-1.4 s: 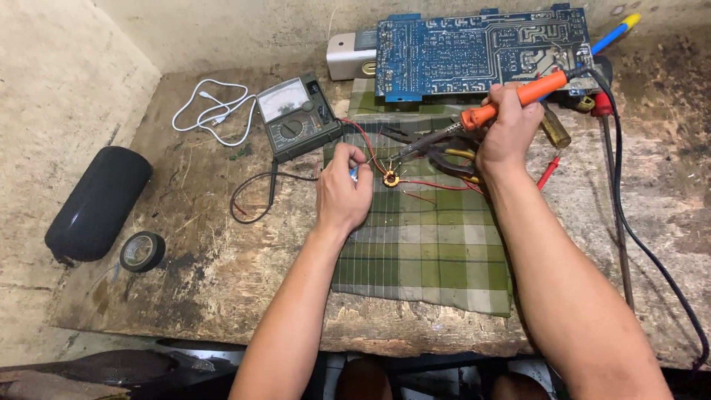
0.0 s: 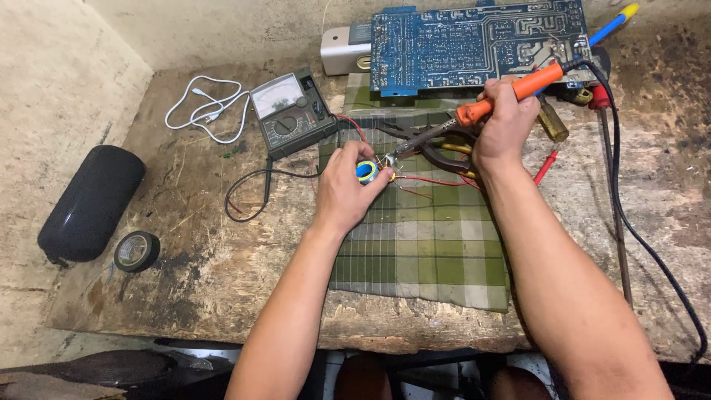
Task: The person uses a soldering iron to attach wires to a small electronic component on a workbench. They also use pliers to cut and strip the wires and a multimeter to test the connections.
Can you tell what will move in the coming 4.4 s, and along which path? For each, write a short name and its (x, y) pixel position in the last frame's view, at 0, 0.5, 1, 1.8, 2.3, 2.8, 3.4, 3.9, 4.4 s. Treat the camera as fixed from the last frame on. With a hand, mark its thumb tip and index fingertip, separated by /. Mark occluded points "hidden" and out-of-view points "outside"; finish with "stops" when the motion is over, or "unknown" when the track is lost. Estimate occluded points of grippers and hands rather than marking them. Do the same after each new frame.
orange soldering iron: (507, 94) (508, 95) (508, 95) (507, 96) (507, 96) (519, 90) (411, 147) (421, 141) (495, 109)
blue and yellow solder spool: (366, 171) (367, 168) (368, 169) (369, 168) (369, 168) (337, 156) (351, 162) (357, 160) (345, 167)
left hand: (389, 174)/(367, 157) (393, 175)/(364, 167) (394, 175)/(366, 168) (397, 175)/(368, 169) (395, 175)/(368, 169) (357, 138)/(352, 153) (377, 149)/(374, 156) (377, 159)/(355, 158) (361, 154)/(359, 155)
right hand: (493, 81)/(496, 91) (495, 82)/(498, 92) (496, 82)/(497, 92) (495, 82)/(497, 92) (493, 81)/(497, 92) (510, 72)/(514, 93) (387, 141)/(376, 130) (400, 129)/(388, 121) (467, 96)/(468, 96)

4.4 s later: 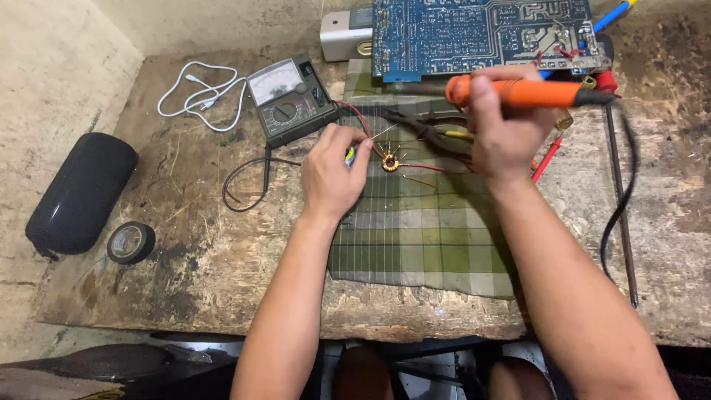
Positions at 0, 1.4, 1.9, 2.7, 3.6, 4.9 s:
blue and yellow solder spool: (350, 156) (357, 163) stops
left hand: (366, 141)/(364, 143) (371, 154)/(366, 160) (371, 155)/(367, 161) (371, 155)/(367, 162) (372, 154)/(366, 162) (379, 151)/(374, 158)
right hand: (480, 79)/(480, 79) (479, 79)/(479, 104) (476, 80)/(477, 104) (476, 81)/(476, 104) (477, 81)/(475, 104) (482, 80)/(482, 103)

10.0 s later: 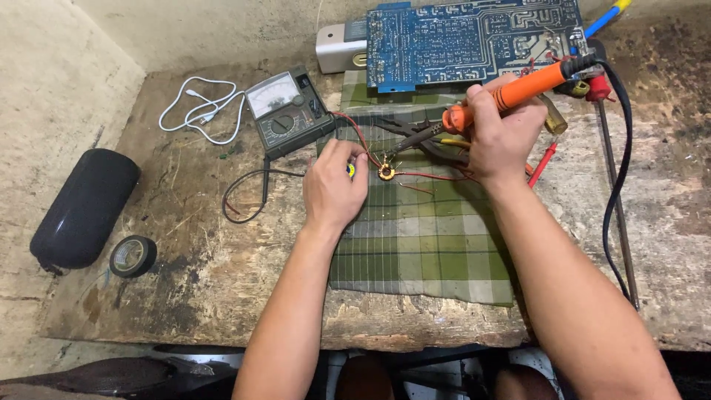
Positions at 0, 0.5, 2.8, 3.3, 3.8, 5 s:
orange soldering iron: (502, 98) (518, 91) hidden hidden hidden hidden
blue and yellow solder spool: (350, 169) (336, 165) (342, 177) stops
left hand: (361, 154)/(361, 158) (339, 153)/(341, 154) unknown
right hand: (475, 88)/(479, 109) (496, 78)/(491, 97) (311, 241)/(329, 244) (311, 244)/(309, 244) (292, 241)/(298, 243) (319, 230)/(332, 238)

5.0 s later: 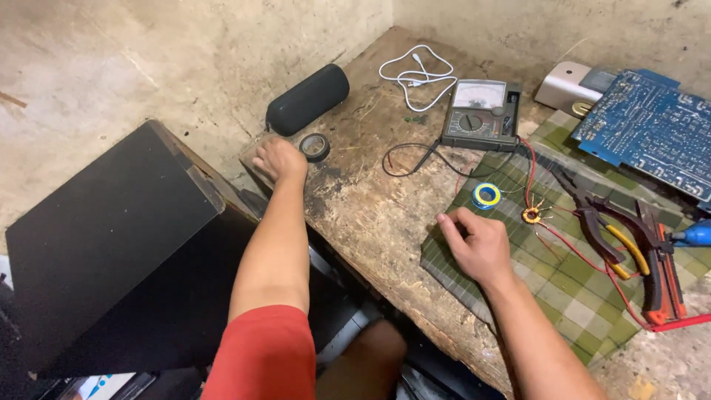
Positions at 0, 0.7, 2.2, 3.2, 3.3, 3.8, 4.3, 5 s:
yellow-handled wire cutters: (613, 236) (613, 236) (639, 220) (577, 206) stops
small thin wire piece: hidden (512, 177) (465, 123) (555, 170) stops
left hand: (283, 149)/(281, 147) (509, 183)/(510, 170) (468, 135)/(473, 131) (543, 174)/(549, 174) (543, 175)/(550, 174) (548, 180)/(552, 180) (553, 177)/(560, 174) (550, 179)/(553, 178)
right hand: (442, 217)/(447, 229) (528, 194)/(524, 178) (663, 221)/(667, 227) (563, 209)/(574, 218) (567, 208)/(575, 218) (567, 209)/(577, 221) (564, 210)/(576, 221) (560, 210)/(569, 220)

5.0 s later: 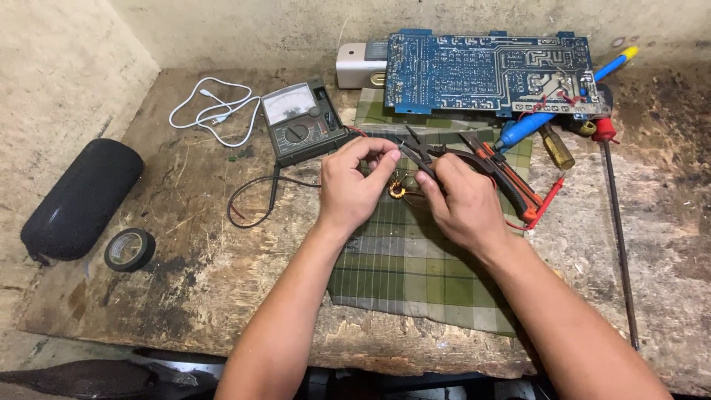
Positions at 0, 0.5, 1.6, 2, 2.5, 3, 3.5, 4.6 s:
yellow-handled wire cutters: (428, 168) (426, 168) (430, 166) (534, 148) (524, 166) stops
small thin wire piece: (399, 147) (398, 146) (400, 148) (430, 182) (421, 169) (419, 176) (422, 174) (405, 192)
left hand: (395, 154)/(397, 153) (394, 152)/(395, 148) (398, 156)/(399, 155) (425, 184)/(428, 182) (417, 174)/(418, 171) (409, 179)/(410, 177) (370, 171)/(362, 166) (362, 155)/(360, 156)
right hand: (419, 177)/(431, 181) (417, 178)/(428, 181) (421, 176)/(441, 186) (524, 130)/(534, 152) (441, 174)/(429, 165) (429, 175)/(431, 173) (432, 171)/(430, 162) (412, 196)/(416, 188)

